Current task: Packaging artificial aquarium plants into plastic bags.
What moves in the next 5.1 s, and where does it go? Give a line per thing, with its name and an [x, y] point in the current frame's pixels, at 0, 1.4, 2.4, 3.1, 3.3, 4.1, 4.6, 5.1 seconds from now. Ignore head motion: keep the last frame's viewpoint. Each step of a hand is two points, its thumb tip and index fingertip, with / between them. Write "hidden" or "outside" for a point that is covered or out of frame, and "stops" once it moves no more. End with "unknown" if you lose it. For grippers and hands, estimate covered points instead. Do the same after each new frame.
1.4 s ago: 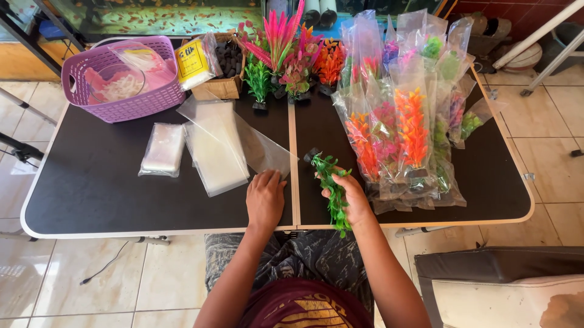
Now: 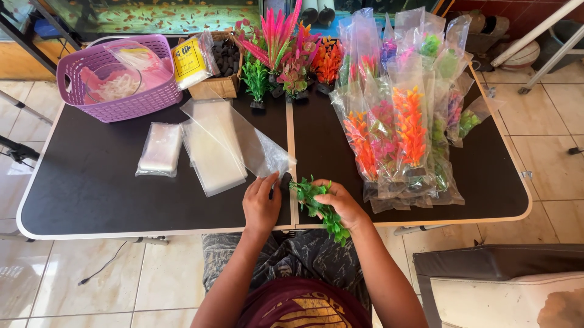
green leafy artificial plant: [318, 204] [316, 201] [313, 199] [309, 201] [309, 201] stops
long clear plastic bag: [248, 142] [251, 145] [258, 144] [259, 145] [259, 144] stops
left hand: [277, 182]/[277, 173] [276, 183]/[281, 180] [290, 191]/[297, 191] [288, 191]/[295, 185] [290, 189]/[293, 180] [288, 166]/[280, 164] [289, 177]/[273, 169] [293, 182]/[275, 167]
right hand: [314, 199]/[307, 190] [311, 195]/[306, 184] [307, 187]/[306, 175] [303, 189]/[315, 163] [302, 186]/[306, 166] [305, 189]/[313, 178] [300, 189]/[302, 175] [299, 186]/[302, 178]

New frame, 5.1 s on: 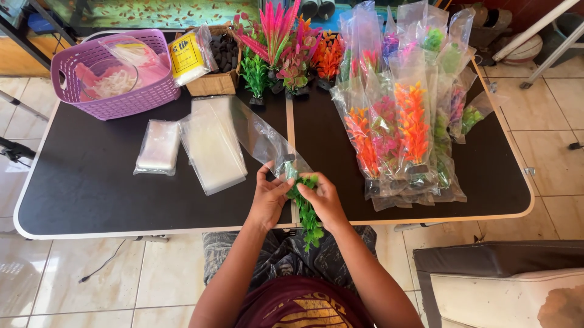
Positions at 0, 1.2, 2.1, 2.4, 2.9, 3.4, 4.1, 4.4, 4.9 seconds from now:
green leafy artificial plant: [304, 197] [298, 195] [292, 186] [294, 186] [296, 182] [296, 181] [293, 182] [294, 182] [294, 177]
left hand: [292, 181]/[274, 165] [287, 178]/[279, 164] [281, 175]/[279, 168] [288, 178]/[282, 169] [284, 176]/[280, 167] [288, 176]/[281, 168] [276, 171]/[279, 167] [286, 176]/[280, 166] [294, 178]/[287, 169]
right hand: [298, 185]/[301, 176] [291, 199]/[298, 181] [303, 184]/[294, 172] [305, 184]/[298, 169] [292, 198]/[309, 169] [297, 194]/[304, 180] [292, 197]/[304, 177] [297, 194]/[306, 186] [298, 190]/[306, 184]

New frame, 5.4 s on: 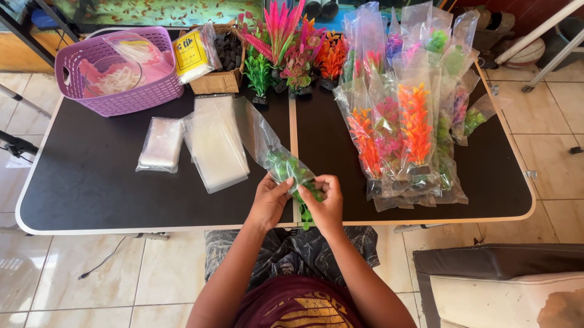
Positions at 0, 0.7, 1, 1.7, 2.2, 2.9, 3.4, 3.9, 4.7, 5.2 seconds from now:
green leafy artificial plant: [293, 173] [286, 169] [284, 168] [282, 167] [280, 164] [280, 163] [276, 158] [274, 156] [273, 153] [270, 151]
left hand: [294, 176]/[288, 167] [294, 175]/[289, 166] [293, 177]/[289, 167] [283, 170]/[281, 161] [288, 173]/[282, 165] [275, 168]/[278, 161] [280, 168]/[278, 162] stops
right hand: [300, 188]/[315, 181] [299, 186]/[305, 178] [294, 185]/[301, 176] [299, 191]/[309, 179] [296, 184]/[302, 181] [299, 197]/[307, 183] [297, 196]/[303, 181] [300, 189]/[297, 186] [288, 205]/[289, 197] [294, 205]/[285, 192]

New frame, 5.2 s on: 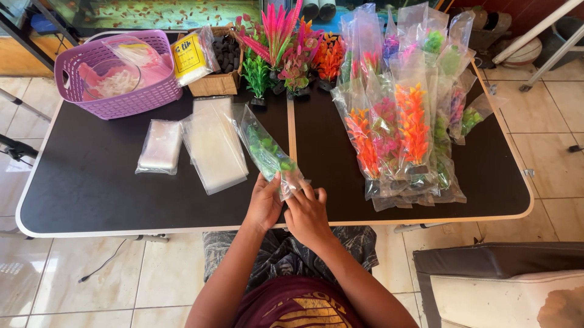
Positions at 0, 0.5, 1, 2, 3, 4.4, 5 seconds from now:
green leafy artificial plant: [268, 153] [268, 154] [271, 156] [276, 154] [278, 154] [266, 163] [305, 166]
long clear plastic bag: [269, 154] [269, 155] [273, 159] [278, 160] [282, 164] [283, 163] [317, 165]
left hand: [279, 171]/[277, 164] [286, 181]/[259, 160] [268, 169]/[269, 159] [292, 185]/[275, 160] [276, 171]/[278, 166] [238, 161]/[240, 164] [261, 171]/[261, 172]
right hand: [293, 206]/[283, 194] [285, 210]/[282, 201] [282, 209]/[291, 203] [283, 209]/[283, 187] [288, 208]/[286, 196] [370, 199]/[378, 192] [339, 167]/[348, 161]

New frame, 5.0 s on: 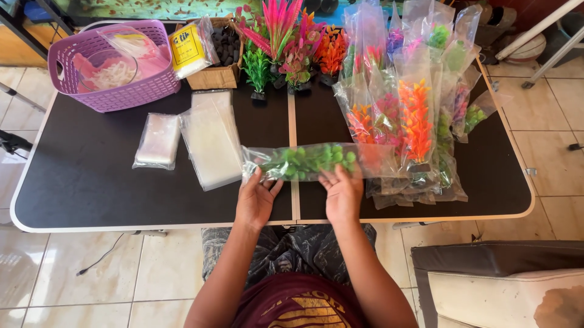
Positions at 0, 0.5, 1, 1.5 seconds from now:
green leafy artificial plant: [305, 162] [310, 157] [380, 143] [455, 134]
long clear plastic bag: [318, 161] [323, 151] [391, 127] [458, 126]
left hand: [260, 167]/[260, 168] [275, 175]/[272, 169] [295, 196]/[286, 170] [290, 189]/[289, 172]
right hand: [340, 164]/[349, 158] [316, 175]/[318, 161] [385, 151]/[405, 139] [461, 145]/[462, 137]

